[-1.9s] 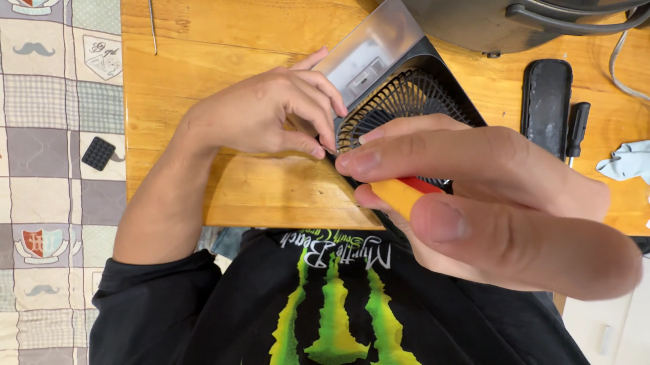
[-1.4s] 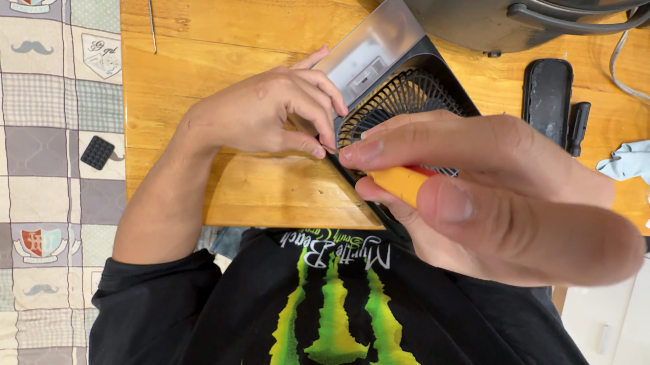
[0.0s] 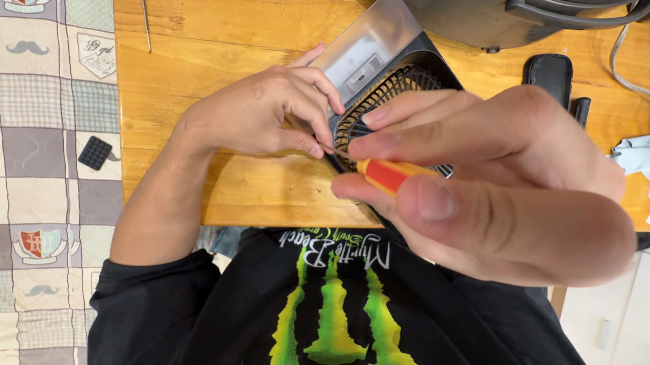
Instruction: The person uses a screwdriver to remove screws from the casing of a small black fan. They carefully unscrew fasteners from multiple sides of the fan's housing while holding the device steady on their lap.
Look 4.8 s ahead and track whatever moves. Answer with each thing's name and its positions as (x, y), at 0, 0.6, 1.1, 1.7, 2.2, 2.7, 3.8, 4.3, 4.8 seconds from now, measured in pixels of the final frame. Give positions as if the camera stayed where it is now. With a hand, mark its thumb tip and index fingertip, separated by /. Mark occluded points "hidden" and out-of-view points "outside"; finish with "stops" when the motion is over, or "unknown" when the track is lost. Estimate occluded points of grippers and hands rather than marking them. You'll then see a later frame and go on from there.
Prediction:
small black fan with translucent tank: (396, 86) (398, 100) (400, 97) (400, 104) (397, 110) (396, 109) (396, 105) (396, 95) (391, 89)
long screwdriver with yellow and red handle: (388, 175) (386, 184) (396, 184) (413, 191) hidden hidden hidden hidden (413, 165)
left hand: (327, 159)/(327, 155) (328, 161)/(327, 156) (329, 161)/(329, 156) (326, 162)/(327, 153) (326, 147)/(332, 150) stops
right hand: (383, 223)/(361, 152) (416, 195)/(337, 161) (431, 194)/(357, 148) (640, 184)/(482, 164) unknown

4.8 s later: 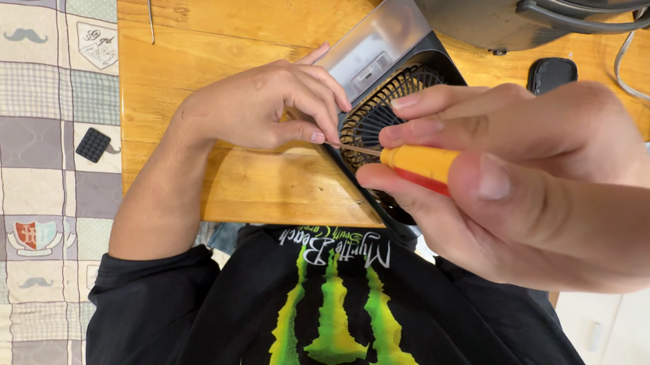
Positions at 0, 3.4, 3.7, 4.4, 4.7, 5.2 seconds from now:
left hand: (329, 143)/(333, 150) (320, 152)/(344, 147) (336, 161)/(335, 151) (334, 155)/(331, 153) stops

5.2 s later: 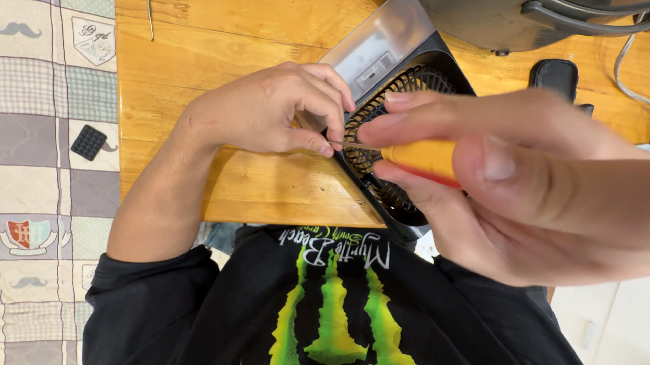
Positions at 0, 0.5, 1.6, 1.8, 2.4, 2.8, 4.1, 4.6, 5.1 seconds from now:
long screwdriver with yellow and red handle: (421, 160) (422, 146) (424, 163) (419, 157) (431, 160) (420, 170) (427, 167) (418, 148) (414, 138)
right hand: (462, 153)/(382, 141) (401, 185)/(397, 130) (443, 179)/(373, 137) (410, 184)/(384, 135) (489, 141)/(379, 126) (463, 164)/(352, 142) (482, 170)/(373, 138) (451, 141)/(364, 137) (369, 162)/(433, 124)

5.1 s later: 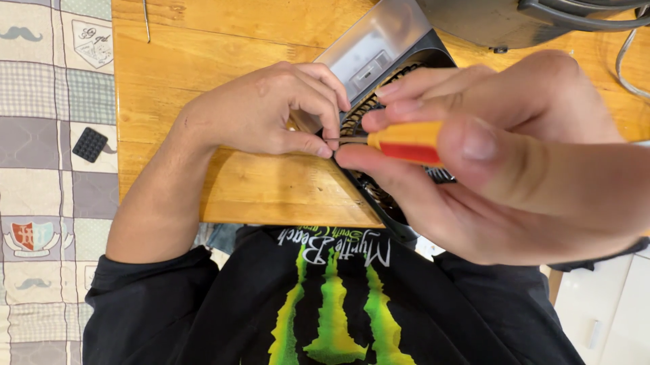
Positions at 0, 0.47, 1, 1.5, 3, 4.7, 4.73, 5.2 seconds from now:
small black fan with translucent tank: (386, 77) (397, 93) (401, 96) (402, 92) (398, 85) (362, 109) (355, 106) (310, 57)
long screwdriver with yellow and red handle: (406, 142) (403, 168) (415, 161) (416, 153) (397, 167) hidden hidden hidden
left hand: (335, 157)/(329, 152) (338, 156)/(331, 155) (338, 147)/(336, 155) (339, 148)/(340, 155) (334, 159)/(334, 147) (321, 203)/(294, 144) (319, 201)/(291, 142) (302, 147)/(245, 123)
right hand: (364, 164)/(420, 131) (421, 187)/(346, 133) (429, 183)/(365, 139) (435, 181)/(370, 130) (380, 185)/(339, 149) unknown

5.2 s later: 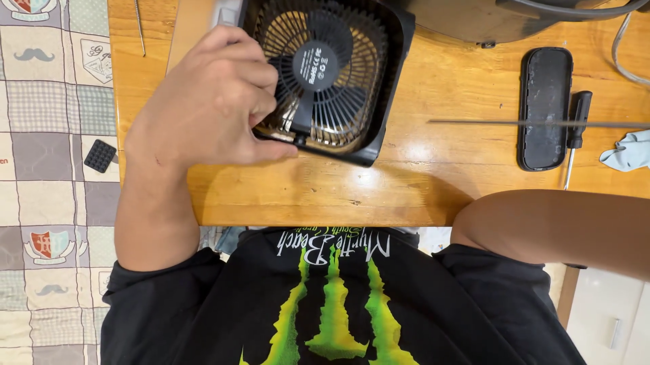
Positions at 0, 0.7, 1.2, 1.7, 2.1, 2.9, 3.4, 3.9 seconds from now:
long screwdriver with yellow and red handle: hidden (560, 180) (505, 184) (498, 190) (507, 185) (505, 193) (499, 190) (502, 182)
left hand: (294, 150)/(237, 130) (378, 148)/(362, 145) (378, 146)/(361, 151) (378, 149)/(362, 152) (374, 147)/(361, 152) (377, 150)/(361, 153) stops

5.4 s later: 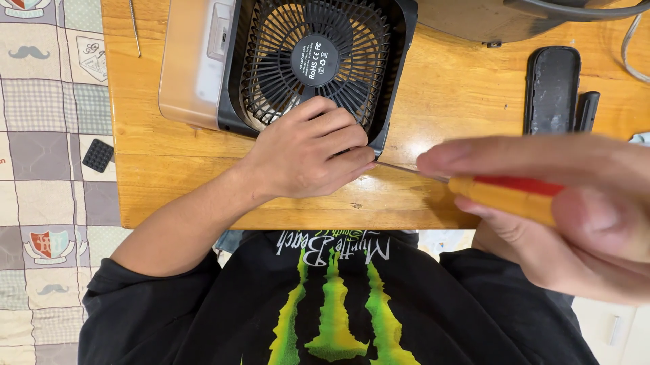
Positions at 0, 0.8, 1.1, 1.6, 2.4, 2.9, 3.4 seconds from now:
long screwdriver with yellow and red handle: (498, 195) (502, 183) (497, 184) (495, 176) (491, 182) (494, 177) (490, 176)
right hand: (549, 203)/(464, 167) (524, 197)/(463, 170) (456, 205)/(462, 169) (465, 203)/(455, 180) (560, 181)/(459, 167) (553, 185)/(474, 174) (549, 190)/(455, 161)

